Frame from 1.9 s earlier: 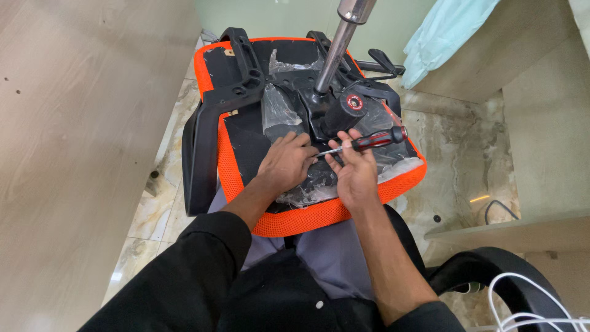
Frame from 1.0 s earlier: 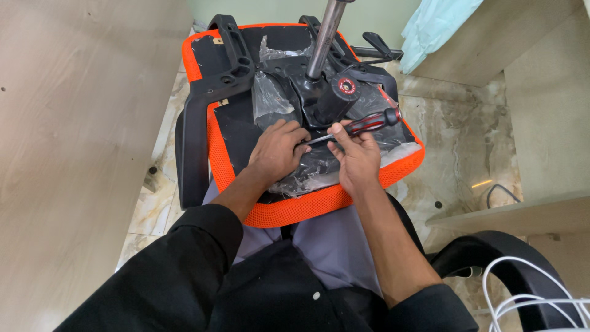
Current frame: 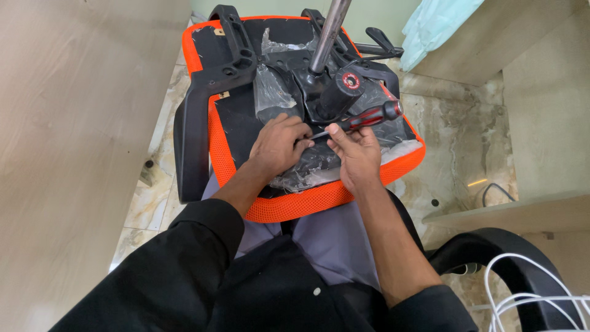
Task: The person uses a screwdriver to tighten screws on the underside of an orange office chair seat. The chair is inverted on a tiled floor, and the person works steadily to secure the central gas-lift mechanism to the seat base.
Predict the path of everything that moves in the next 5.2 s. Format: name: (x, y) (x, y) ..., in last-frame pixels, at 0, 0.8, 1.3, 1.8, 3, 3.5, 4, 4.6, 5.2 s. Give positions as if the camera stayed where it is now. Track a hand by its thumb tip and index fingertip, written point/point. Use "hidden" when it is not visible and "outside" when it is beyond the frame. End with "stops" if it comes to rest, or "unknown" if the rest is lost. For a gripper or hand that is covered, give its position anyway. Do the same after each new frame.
right hand: (333, 127)/(342, 119) (337, 125)/(345, 116) (338, 124)/(343, 116) (340, 128)/(348, 112) (339, 122)/(351, 119) (340, 120)/(345, 122) (341, 121)/(346, 120) (343, 122)/(351, 116) (340, 128)/(352, 112)

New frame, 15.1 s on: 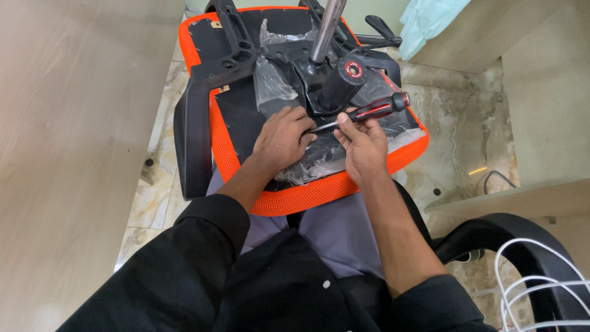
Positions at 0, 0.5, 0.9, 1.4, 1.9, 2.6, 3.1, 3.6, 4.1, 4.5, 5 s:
red and black screwdriver: (364, 113) (362, 111) (360, 109) (361, 110) (361, 110) (359, 123) (339, 88) (299, 77) (286, 49) (286, 46) (293, 26)
left hand: (313, 138)/(311, 130) (313, 138)/(312, 128) (309, 136)/(313, 127) (311, 136)/(311, 128) (311, 136)/(311, 128) (309, 140)/(308, 134) (269, 122)/(273, 104) (245, 113)/(236, 72) (233, 83)/(227, 65) (242, 82)/(241, 76) (250, 84)/(243, 76)
right hand: (343, 115)/(349, 108) (342, 116)/(348, 110) (343, 122)/(347, 104) (341, 123)/(345, 106) (343, 120)/(348, 106) (334, 117)/(339, 116) (313, 100)/(321, 88) (278, 89)/(282, 78) (267, 58)/(279, 40) (268, 55)/(282, 36) (275, 28)/(291, 17)

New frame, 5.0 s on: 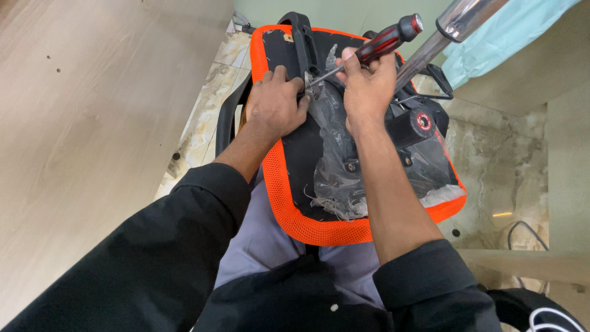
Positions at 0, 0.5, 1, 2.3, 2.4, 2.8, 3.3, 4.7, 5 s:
red and black screwdriver: (365, 53) (357, 51) (356, 55) (350, 62) (350, 61) (352, 67) (348, 79) (333, 122) (333, 122)
left hand: (307, 100)/(300, 90) (307, 98)/(298, 82) (313, 101)/(285, 86) (308, 91)/(297, 86) (307, 91)/(297, 87) (306, 93)/(294, 88) (306, 93)/(293, 86) (299, 97)/(292, 90) (297, 100)/(296, 90)
right hand: (347, 53)/(365, 44) (335, 54)/(350, 46) (332, 57)/(348, 48) (325, 63)/(340, 54) (324, 61)/(339, 55) (337, 65)/(361, 56) (355, 80)/(369, 52) (329, 139)/(348, 135) (334, 132)/(341, 127)

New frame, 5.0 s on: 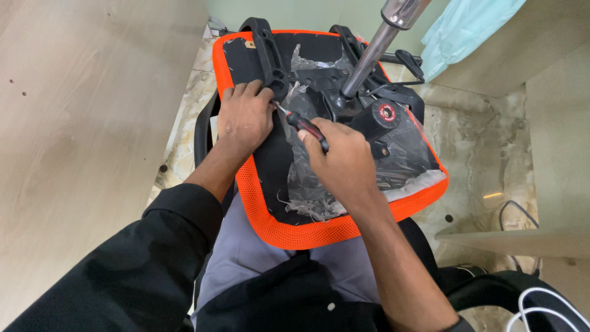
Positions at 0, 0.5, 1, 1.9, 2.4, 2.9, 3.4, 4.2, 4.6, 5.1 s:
red and black screwdriver: (302, 124) (307, 117) (306, 108) (308, 107) stops
left hand: (270, 105)/(268, 96) (271, 104)/(272, 95) (275, 100)/(274, 95) (272, 99)/(271, 90) (276, 98)/(272, 94) (281, 99)/(276, 93) (286, 99)/(280, 95) (279, 102)/(274, 94) stops
right hand: (304, 134)/(311, 129) (310, 130)/(316, 110) (310, 121)/(318, 100) (312, 129)/(317, 102) (315, 110)/(321, 92) (311, 100)/(321, 93) (308, 109)/(326, 93) (315, 100)/(328, 91) (315, 102)/(323, 81) (321, 112)/(332, 99)

